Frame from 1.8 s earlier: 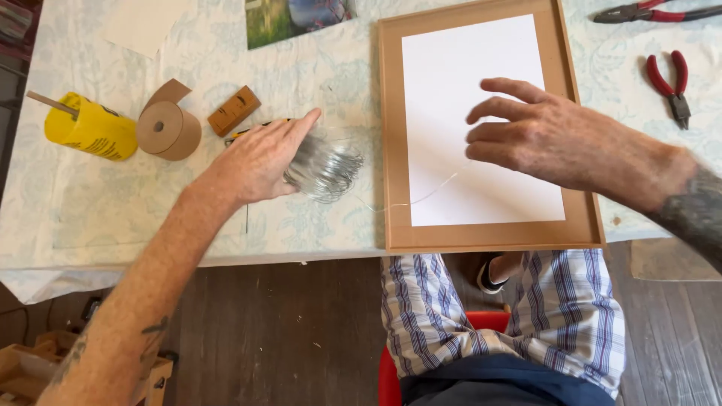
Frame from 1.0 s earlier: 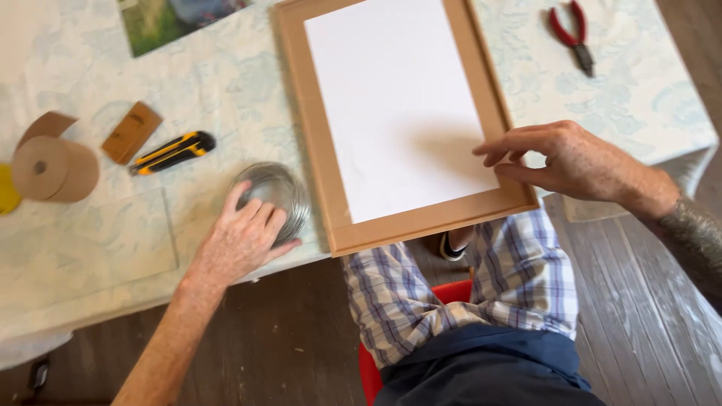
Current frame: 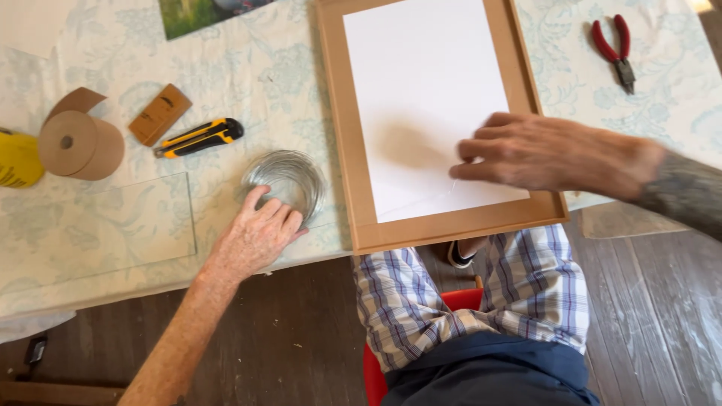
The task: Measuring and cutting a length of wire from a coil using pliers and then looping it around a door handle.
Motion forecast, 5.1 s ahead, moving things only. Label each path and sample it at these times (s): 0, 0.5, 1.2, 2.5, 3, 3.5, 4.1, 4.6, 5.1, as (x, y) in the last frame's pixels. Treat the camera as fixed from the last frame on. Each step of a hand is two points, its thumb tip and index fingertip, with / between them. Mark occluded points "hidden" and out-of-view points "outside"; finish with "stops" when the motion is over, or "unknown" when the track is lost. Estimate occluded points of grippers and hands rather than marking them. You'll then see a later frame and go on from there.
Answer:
coil of silver wire: (283, 188) (271, 192) (274, 186) (289, 181) (291, 172) (286, 165) (276, 162) stops
small red-handled pliers: (617, 54) (617, 54) (617, 54) (617, 54) (634, 54) (634, 46) (357, 180) (355, 180) (332, 171)
length of thin wire: (395, 210) (449, 213) (444, 223) (394, 139) (365, 101) (358, 87) (334, 90) (315, 85) (288, 67)
left hand: (305, 228)/(285, 223) (295, 233)/(290, 198) (292, 231)/(270, 186) (307, 225)/(307, 222) (326, 208)/(320, 207) (328, 190)/(327, 191) (323, 171)/(326, 172) (321, 163)/(319, 163) (320, 161)/(316, 162)
right hand: (490, 183)/(470, 178) (575, 189)/(557, 177) (570, 180)/(560, 175) (465, 40)/(458, 37) (623, 33)/(625, 35) (653, 71)/(630, 47) (369, 192)/(370, 190) (368, 187)/(369, 182) (349, 182)/(356, 171)

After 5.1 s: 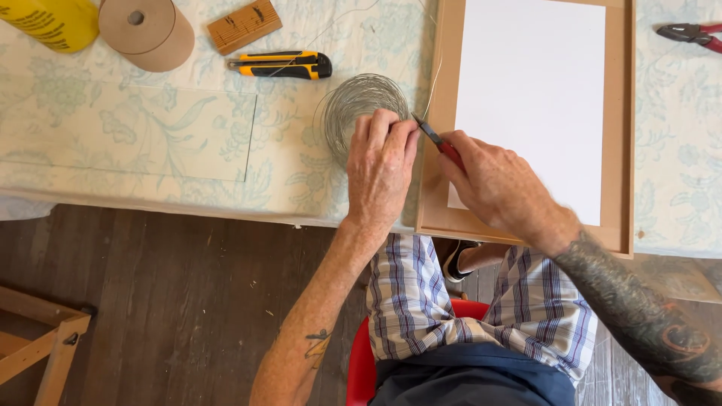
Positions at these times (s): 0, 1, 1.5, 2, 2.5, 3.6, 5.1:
coil of silver wire: (365, 115) (371, 106) (376, 105) (379, 108) (385, 111) (404, 125) outside
small red-handled pliers: (440, 143) (427, 145) (421, 145) (423, 143) (480, 82) (560, 120) outside
length of thin wire: (426, 23) (441, 40) outside outside outside (559, 42) outside
left hand: (415, 131)/(413, 130) (404, 137)/(402, 138) (401, 138)/(399, 140) (403, 140)/(402, 142) (401, 142)/(404, 141) (422, 143)/(417, 124) outside
right hand: (442, 161)/(445, 154) (428, 160)/(433, 133) (424, 157)/(427, 138) (420, 150)/(435, 156) (439, 103)/(436, 95) (499, 123)/(503, 113) outside

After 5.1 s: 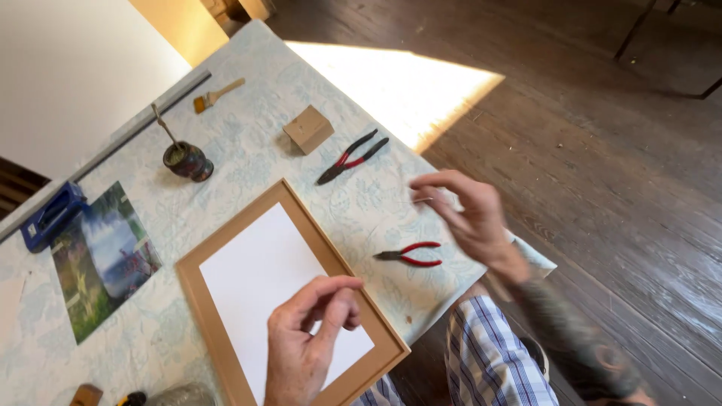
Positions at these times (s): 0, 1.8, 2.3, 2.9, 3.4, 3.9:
length of thin wire: (389, 214) outside outside outside outside outside
right hand: (422, 195)/(413, 182) outside unknown

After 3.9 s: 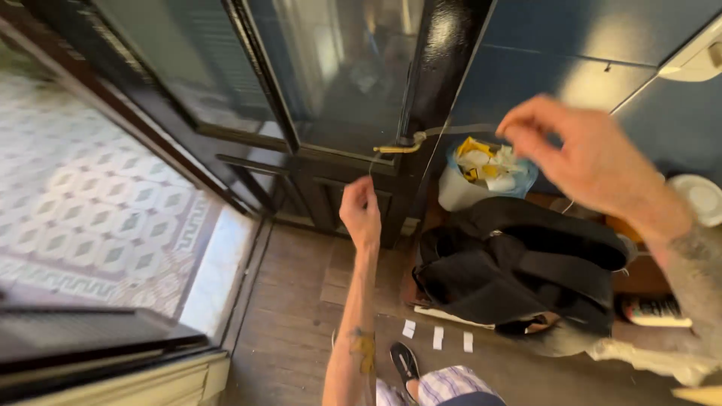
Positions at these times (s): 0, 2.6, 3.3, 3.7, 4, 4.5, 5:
length of thin wire: (423, 134) (481, 382) (327, 221) (328, 183) (400, 204) (375, 202) (378, 216)
left hand: (371, 190)/(370, 182) (357, 208)/(365, 201) (334, 292)/(349, 275) (352, 252)/(356, 243) (403, 251)/(405, 249) (401, 251)/(403, 248) (382, 262)/(384, 256)
right hand: (512, 143)/(501, 140) outside (393, 270)/(390, 275) (384, 210)/(387, 214) (464, 280)/(462, 290) (412, 251)/(412, 261) (391, 277)/(384, 283)

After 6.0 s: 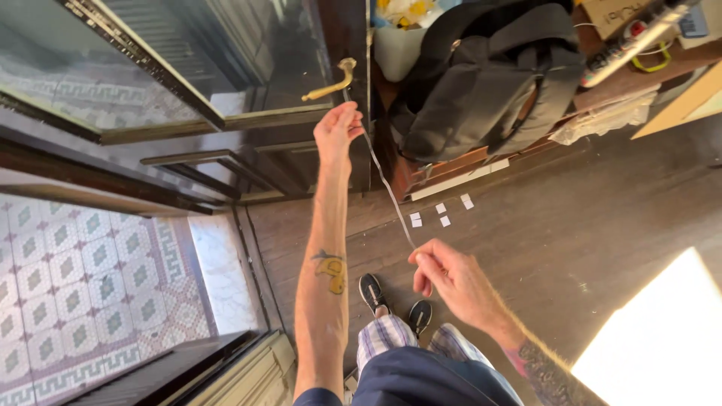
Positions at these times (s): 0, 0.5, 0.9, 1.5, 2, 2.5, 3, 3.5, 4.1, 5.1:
length of thin wire: (378, 167) (368, 146) (342, 110) (366, 178) (356, 166) (366, 161) (367, 147) (356, 157) (359, 191) (362, 172)
left hand: (352, 108)/(354, 104) (349, 126)/(352, 121) (369, 203)/(374, 202) (393, 277)/(394, 277) (380, 254)/(384, 255) (354, 130)/(358, 125) (342, 130)/(347, 129) (376, 242)/(377, 246) (374, 300)/(377, 302) (382, 264)/(386, 261)
right hand: (420, 260)/(409, 266) (409, 242)/(399, 248) (362, 142)/(358, 151) (341, 89)/(341, 106) (355, 119)/(354, 126) (403, 255)/(393, 258) (404, 261)/(395, 256) (353, 129)/(350, 140) (344, 87)/(345, 99) (362, 104)/(375, 112)

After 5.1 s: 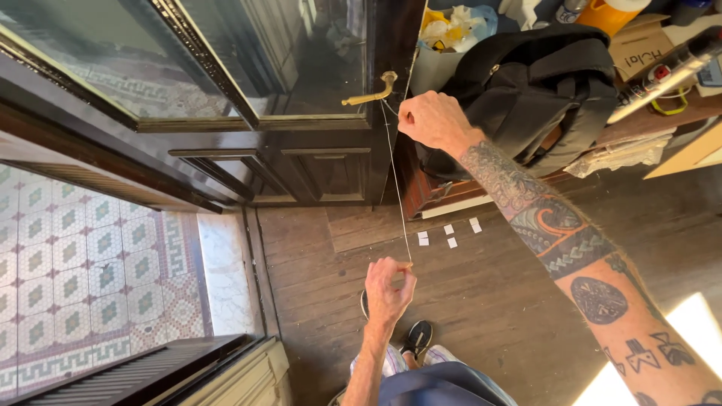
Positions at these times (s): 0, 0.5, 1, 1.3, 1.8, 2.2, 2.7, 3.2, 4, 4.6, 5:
length of thin wire: (396, 180) (392, 180) (393, 175) (390, 161) (396, 136) (403, 171) (392, 113) (398, 190) (399, 200) (401, 192) (395, 188)
left hand: (405, 273)/(410, 270) (409, 272)/(414, 269) (407, 269)/(410, 266) (403, 251)/(406, 250) (392, 162)/(394, 160) (385, 122)/(389, 119) (391, 200)/(395, 199) (406, 295)/(411, 298) (412, 301)/(417, 305) (413, 295)/(415, 299) (409, 281)/(411, 286)
right hand: (403, 116)/(414, 124) (395, 116)/(395, 118) (399, 120)/(400, 121) (416, 138)/(414, 138) (444, 228)/(442, 229) (456, 281)/(449, 279) (432, 196)/(434, 202) (396, 109)/(390, 112) (393, 111)/(388, 116) (396, 104)/(396, 110) (403, 111)/(408, 121)

